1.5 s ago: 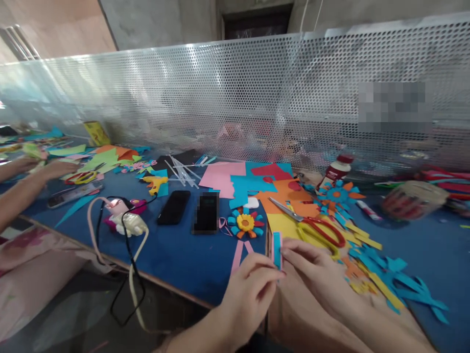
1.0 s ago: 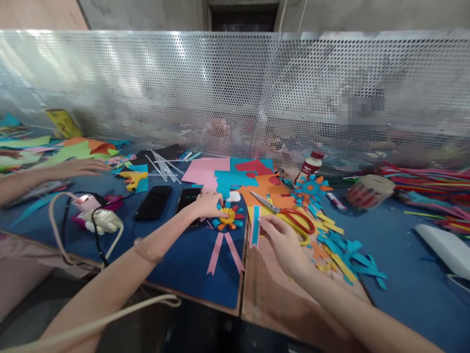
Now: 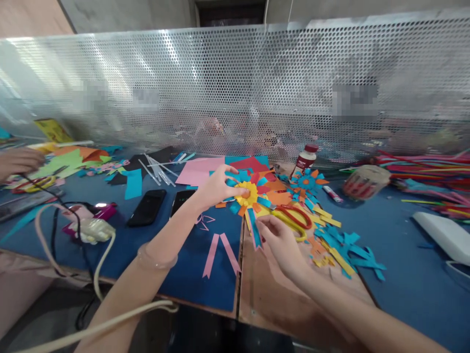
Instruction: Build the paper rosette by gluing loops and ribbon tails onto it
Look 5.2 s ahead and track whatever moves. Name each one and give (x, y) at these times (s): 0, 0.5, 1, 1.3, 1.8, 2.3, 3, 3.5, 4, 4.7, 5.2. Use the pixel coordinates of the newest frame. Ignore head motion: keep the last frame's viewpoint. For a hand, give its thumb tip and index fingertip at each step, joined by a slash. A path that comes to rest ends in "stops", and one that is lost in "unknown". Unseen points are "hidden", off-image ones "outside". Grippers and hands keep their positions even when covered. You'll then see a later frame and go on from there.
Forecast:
paper rosette with yellow flower centre: (247, 194) (252, 200) (252, 201) (253, 202) (253, 202) (254, 206) (260, 207) (260, 208) (271, 218) (266, 221) (266, 222)
blue-on-pink ribbon tail: (254, 228) (256, 229) (255, 229) (255, 230) (256, 233) (257, 235) (260, 236) (257, 230) (292, 198) (291, 203) (288, 204)
left hand: (245, 193)/(238, 174) (254, 199)/(247, 175) (254, 199)/(248, 176) (254, 201)/(249, 177) (254, 201)/(250, 175) (256, 206)/(256, 179) (260, 208)/(260, 183) (260, 209)/(261, 182) (261, 200)/(264, 201) (262, 219)/(259, 197) (262, 222)/(258, 198)
right hand: (257, 220)/(256, 226) (258, 217)/(260, 226) (257, 218)/(260, 227) (257, 219)/(260, 228) (266, 217)/(257, 219) (262, 214)/(255, 211) (259, 215)/(257, 210) (258, 215)/(256, 211) (283, 213)/(276, 208) (277, 219)/(272, 211) (279, 221)/(271, 215)

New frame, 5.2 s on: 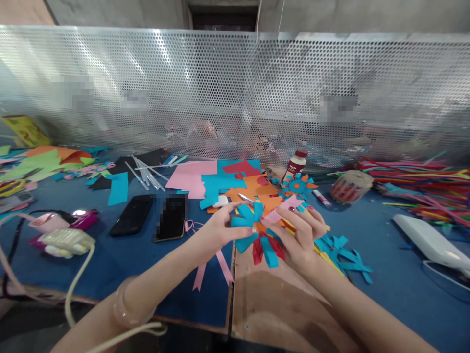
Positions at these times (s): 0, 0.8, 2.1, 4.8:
paper rosette with yellow flower centre: (259, 229) (265, 217) (251, 217) (253, 294)
blue-on-pink ribbon tail: (281, 211) (273, 204) (249, 247) (268, 271)
left hand: (255, 230)/(251, 204) (235, 204)/(248, 204) (245, 218)/(242, 212) (212, 307)/(230, 310)
right hand: (272, 228)/(264, 222) (269, 223)/(265, 220) (254, 220)/(253, 215) unknown

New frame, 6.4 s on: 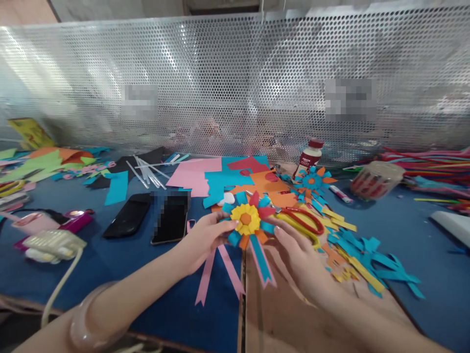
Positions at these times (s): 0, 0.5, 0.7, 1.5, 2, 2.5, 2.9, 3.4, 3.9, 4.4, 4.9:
paper rosette with yellow flower centre: (246, 220) (251, 233) (253, 235) (251, 234) (248, 236) (232, 218) (213, 220) (222, 238) (223, 242) (219, 243) (219, 243)
blue-on-pink ribbon tail: (261, 262) (260, 285) (263, 287) (251, 276) (255, 279) (232, 255) (215, 257) (221, 280) stops
left hand: (240, 221)/(238, 219) (243, 231)/(243, 233) (246, 234)/(247, 235) (246, 230)/(244, 230) (243, 223)/(239, 229) (222, 198)/(223, 200) (210, 210)/(210, 200) (218, 228)/(218, 217) (218, 231)/(221, 218) (195, 308)/(208, 296) (191, 307)/(211, 290)
right hand: (273, 226)/(263, 220) (264, 226)/(254, 222) (267, 226)/(258, 223) (261, 233)/(263, 243) (259, 231)/(252, 232) (240, 217)/(242, 219) (235, 230)/(235, 232) (244, 297)/(238, 285) (245, 294)/(236, 277) (250, 295)/(235, 279) (243, 304)/(238, 288)

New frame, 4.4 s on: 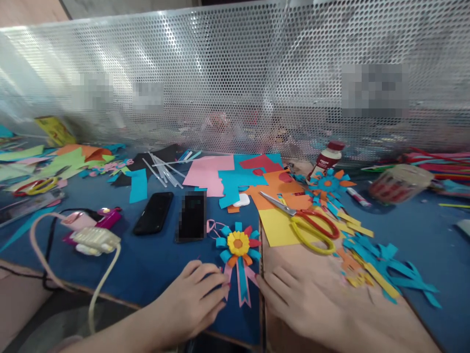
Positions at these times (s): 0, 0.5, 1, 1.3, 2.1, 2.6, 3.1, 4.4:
pink paper ribbon strip: (227, 278) (226, 278) (228, 275) (228, 275) (225, 284) (225, 284) (225, 284) (218, 299)
yellow hot glue gun: hidden (110, 198) (110, 198) (110, 198) hidden hidden (110, 170) (295, 289)
left hand: (222, 303)/(232, 294) (219, 302)/(235, 289) (219, 308)/(236, 291) (221, 308)/(237, 290) (134, 193)/(138, 192) unknown
right hand: (272, 296)/(255, 280) (265, 303)/(258, 287) (264, 290)/(253, 277) (265, 293)/(251, 281) (271, 287)/(253, 280) (271, 289)/(255, 285) (282, 285)/(267, 278) (295, 308)/(312, 322)

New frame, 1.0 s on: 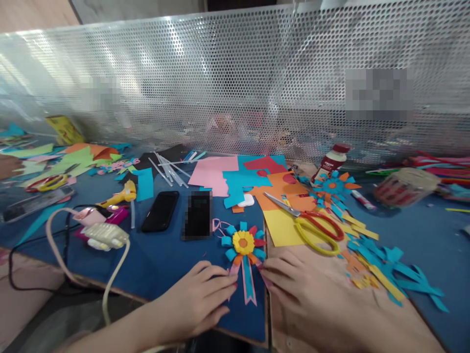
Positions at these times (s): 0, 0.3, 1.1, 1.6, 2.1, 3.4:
pink paper ribbon strip: (234, 273) (234, 272) (231, 281) (231, 281) (231, 281) (225, 295)
yellow hot glue gun: (123, 194) (123, 194) hidden hidden (123, 168) (302, 287)
left hand: (225, 304)/(242, 288) (227, 304)/(243, 287) (143, 191)/(147, 190) unknown
right hand: (270, 288)/(259, 275) (271, 291)/(256, 279) (277, 285)/(259, 278) (277, 287)/(261, 283) (288, 283)/(273, 276) (302, 305)/(319, 319)

